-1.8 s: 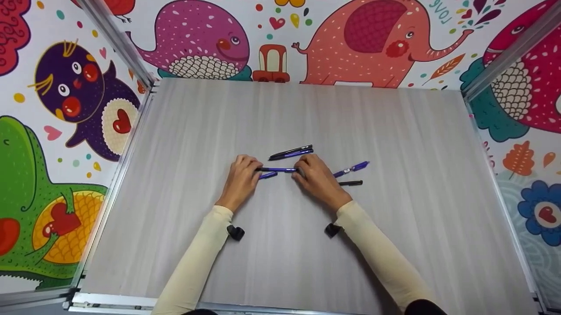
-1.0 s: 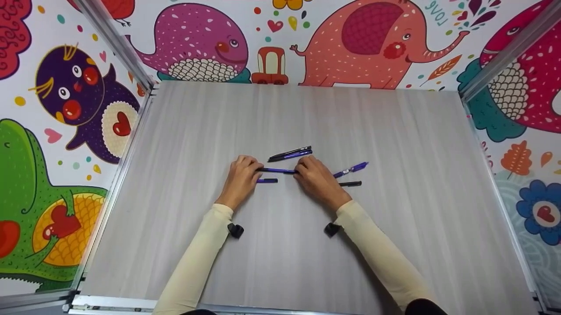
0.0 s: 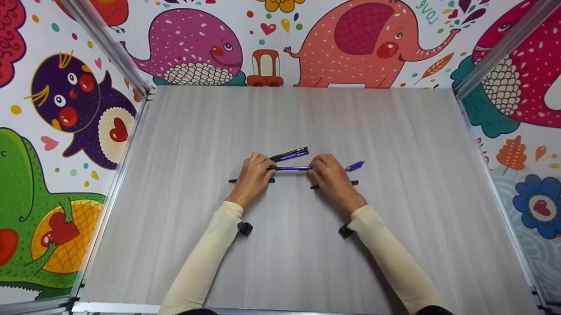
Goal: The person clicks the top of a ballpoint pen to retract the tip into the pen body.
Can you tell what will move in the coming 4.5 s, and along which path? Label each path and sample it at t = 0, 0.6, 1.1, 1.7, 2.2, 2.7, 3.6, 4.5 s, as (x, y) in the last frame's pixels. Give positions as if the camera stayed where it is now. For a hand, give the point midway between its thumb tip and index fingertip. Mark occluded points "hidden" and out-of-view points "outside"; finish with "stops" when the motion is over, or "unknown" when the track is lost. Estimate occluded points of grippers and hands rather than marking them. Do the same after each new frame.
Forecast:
blue ballpoint pen with black grip: (290, 168) (306, 169) (316, 169) (320, 164) (319, 165) (319, 172) stops
left hand: (275, 173) (291, 173) (301, 177) (309, 176) (314, 180) (320, 189) stops
right hand: (309, 173) (325, 175) (334, 170) (336, 161) (325, 159) (318, 163) stops

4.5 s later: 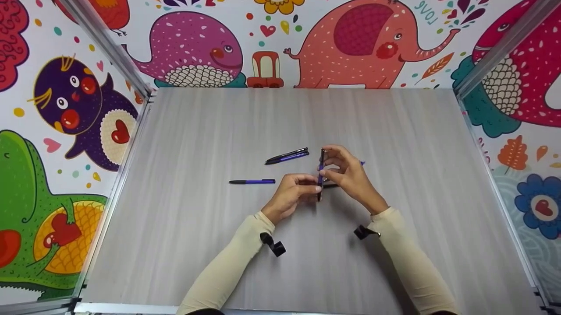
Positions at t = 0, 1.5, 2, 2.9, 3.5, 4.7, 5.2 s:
blue ballpoint pen with black grip: (321, 175) (326, 166) stops
left hand: (321, 190) (314, 178) (316, 175) (317, 174) (317, 173) (284, 172) (268, 168)
right hand: (321, 164) (342, 163) (346, 164) (347, 164) (347, 162) (319, 160) (310, 158)

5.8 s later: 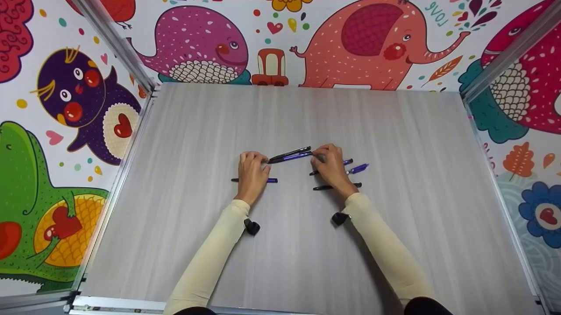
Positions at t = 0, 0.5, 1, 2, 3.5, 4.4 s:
blue ballpoint pen with black grip: (291, 157) (289, 160) (290, 160) (318, 160) (328, 166) (328, 174)
left hand: (269, 167) (271, 171) (276, 169) (305, 171) (325, 184) (328, 191)
right hand: (312, 161) (310, 162) (308, 162) (336, 155) (332, 156) (330, 162)

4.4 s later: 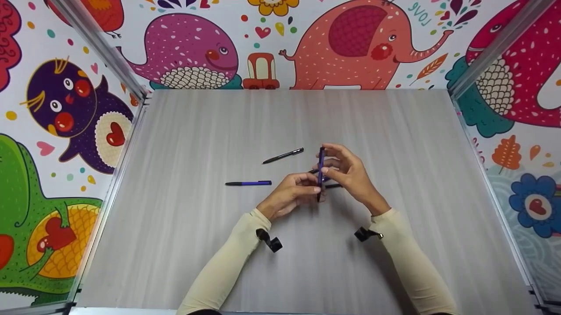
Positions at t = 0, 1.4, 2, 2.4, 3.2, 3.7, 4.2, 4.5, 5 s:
blue ballpoint pen with black grip: (320, 174) (319, 179) (320, 176) (320, 177) (311, 178) (307, 182) (305, 187) (305, 190) (305, 193)
left hand: (321, 191) (319, 194) (319, 192) (315, 193) (301, 186) (296, 187) (294, 189) stops
right hand: (321, 162) (320, 167) (324, 163) (331, 164) (332, 176) (331, 186) (328, 196) (325, 202) (326, 205)

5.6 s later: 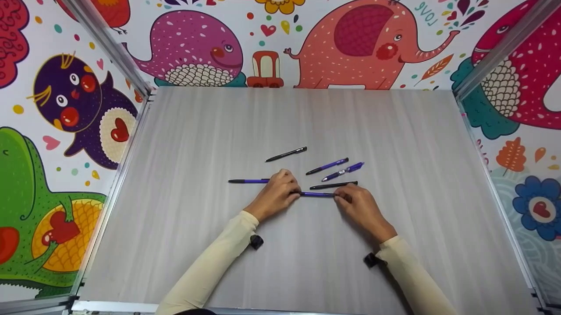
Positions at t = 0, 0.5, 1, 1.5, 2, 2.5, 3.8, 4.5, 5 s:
blue ballpoint pen with black grip: (252, 181) (252, 181) (252, 181) (252, 181) (252, 181) (253, 181) (263, 180) (292, 174) (309, 172)
left hand: (301, 197) (309, 199) (310, 197) (291, 191) (269, 189) (251, 186) (253, 187) (280, 183) (298, 183)
right hand: (335, 201) (344, 198) (346, 196) (329, 194) (297, 190) (277, 185) (283, 181) (311, 173) (328, 169)

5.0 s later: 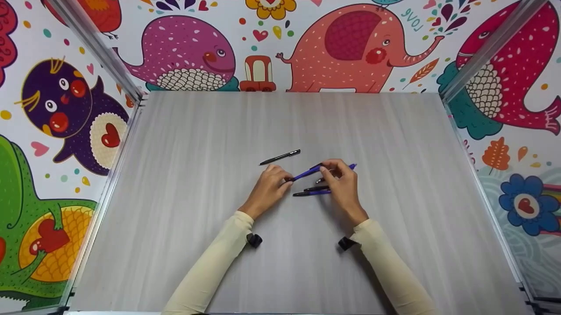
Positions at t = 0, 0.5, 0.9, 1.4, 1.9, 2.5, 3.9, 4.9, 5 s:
left hand: (292, 185) (302, 186) (307, 188) (312, 192) (312, 195) (312, 195) (295, 188) (293, 178) (293, 177)

